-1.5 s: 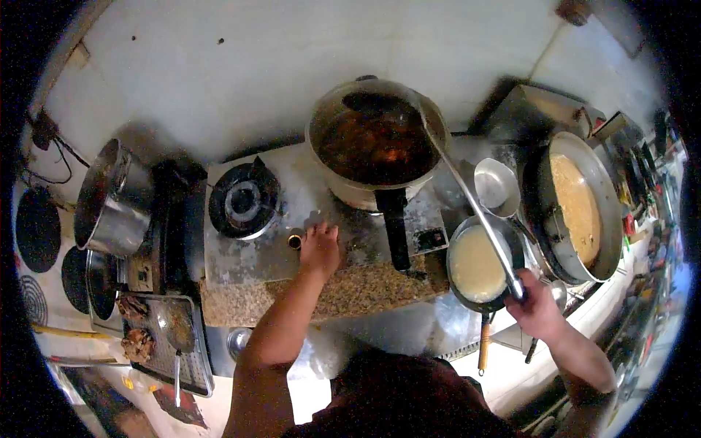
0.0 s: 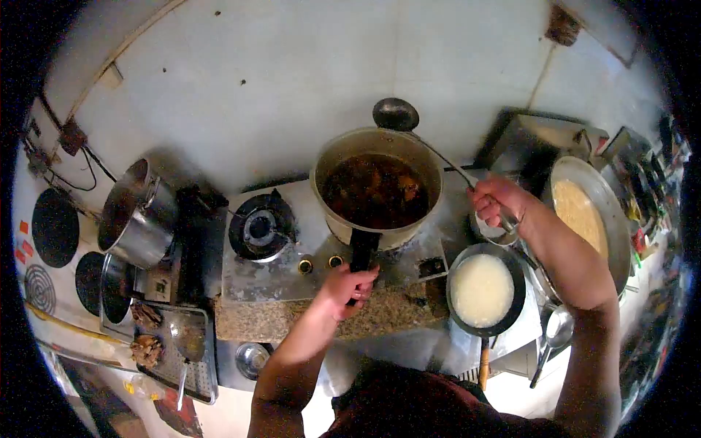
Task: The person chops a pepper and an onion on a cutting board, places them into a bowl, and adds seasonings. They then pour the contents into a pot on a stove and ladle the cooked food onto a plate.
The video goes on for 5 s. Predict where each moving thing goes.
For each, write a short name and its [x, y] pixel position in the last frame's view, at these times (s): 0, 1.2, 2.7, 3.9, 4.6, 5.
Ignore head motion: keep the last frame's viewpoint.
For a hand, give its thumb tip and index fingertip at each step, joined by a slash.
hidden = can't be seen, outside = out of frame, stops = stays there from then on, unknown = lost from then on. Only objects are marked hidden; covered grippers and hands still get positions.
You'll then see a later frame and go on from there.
metal pressure cooker pot with black handle: [377, 191] outside hidden hidden hidden hidden
left hand: [375, 274]/[373, 273] outside unknown

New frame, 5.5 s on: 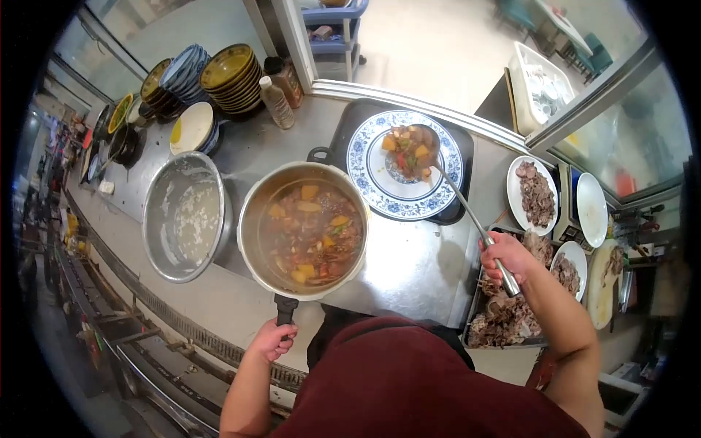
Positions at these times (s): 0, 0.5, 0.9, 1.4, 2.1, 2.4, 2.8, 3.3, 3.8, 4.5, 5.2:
long steel ladle: [460, 199] [462, 197] [465, 180] [347, 227] [345, 284] [329, 298] [345, 302] [363, 308] [426, 254] [470, 192] [460, 173]
right hand: [486, 258]/[485, 248] [484, 260]/[483, 248] [495, 249]/[502, 237] [451, 269]/[449, 261] [401, 338]/[406, 325] [375, 343]/[373, 334] [395, 361]/[388, 350] [423, 364]/[408, 354] [507, 334]/[488, 323] [492, 259]/[488, 248] [506, 255]/[509, 239]

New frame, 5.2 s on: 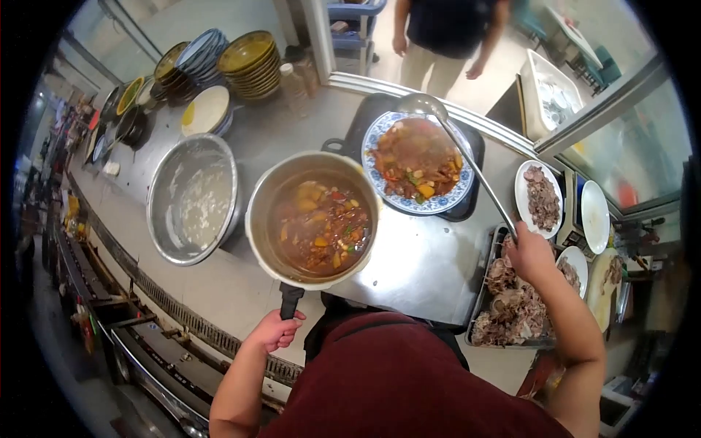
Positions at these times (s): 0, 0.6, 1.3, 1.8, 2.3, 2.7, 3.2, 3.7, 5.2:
metal pressure cooker pot with black handle: [313, 220] [294, 232] [325, 244] [315, 226] [317, 218] [318, 216] [317, 216] [317, 216] [314, 228]
long steel ladle: [475, 170] [344, 219] [384, 309] [395, 294] [465, 241] [492, 207] [489, 194] [487, 190] [385, 264]
left hand: [300, 325]/[302, 318] [250, 327]/[247, 324] [277, 340]/[273, 337] [282, 328]/[283, 321] [280, 323]/[283, 316] [281, 321]/[282, 316] [279, 320]/[281, 315] [276, 318]/[278, 314] [257, 322]/[253, 315]
right hand: [516, 251]/[519, 236] [431, 228]/[423, 214] [456, 358]/[446, 349] [462, 345]/[447, 338] [530, 313]/[515, 305] [512, 267]/[509, 257] [501, 259]/[500, 250] [506, 257]/[511, 244] [472, 296]/[445, 271]

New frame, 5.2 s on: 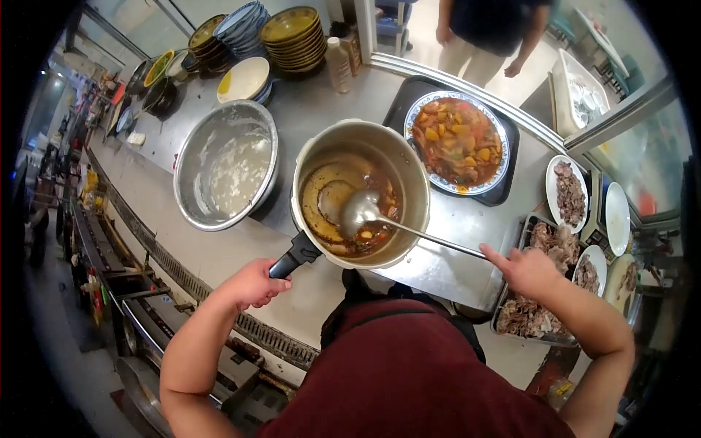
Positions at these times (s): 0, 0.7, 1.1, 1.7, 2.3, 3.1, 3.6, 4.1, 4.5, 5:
long steel ladle: [427, 237] [439, 236] [430, 273] [435, 277] [460, 261] [536, 175] [533, 174] [526, 165] [440, 213] [434, 229]
right hand: [509, 274]/[487, 247] [521, 279]/[492, 252] [504, 325]/[478, 295] [521, 344]/[489, 314] [532, 322]/[493, 304] [553, 235]/[539, 209] [550, 242]/[539, 213] [548, 244]/[549, 207] [516, 278]/[499, 239] [525, 262]/[490, 238]

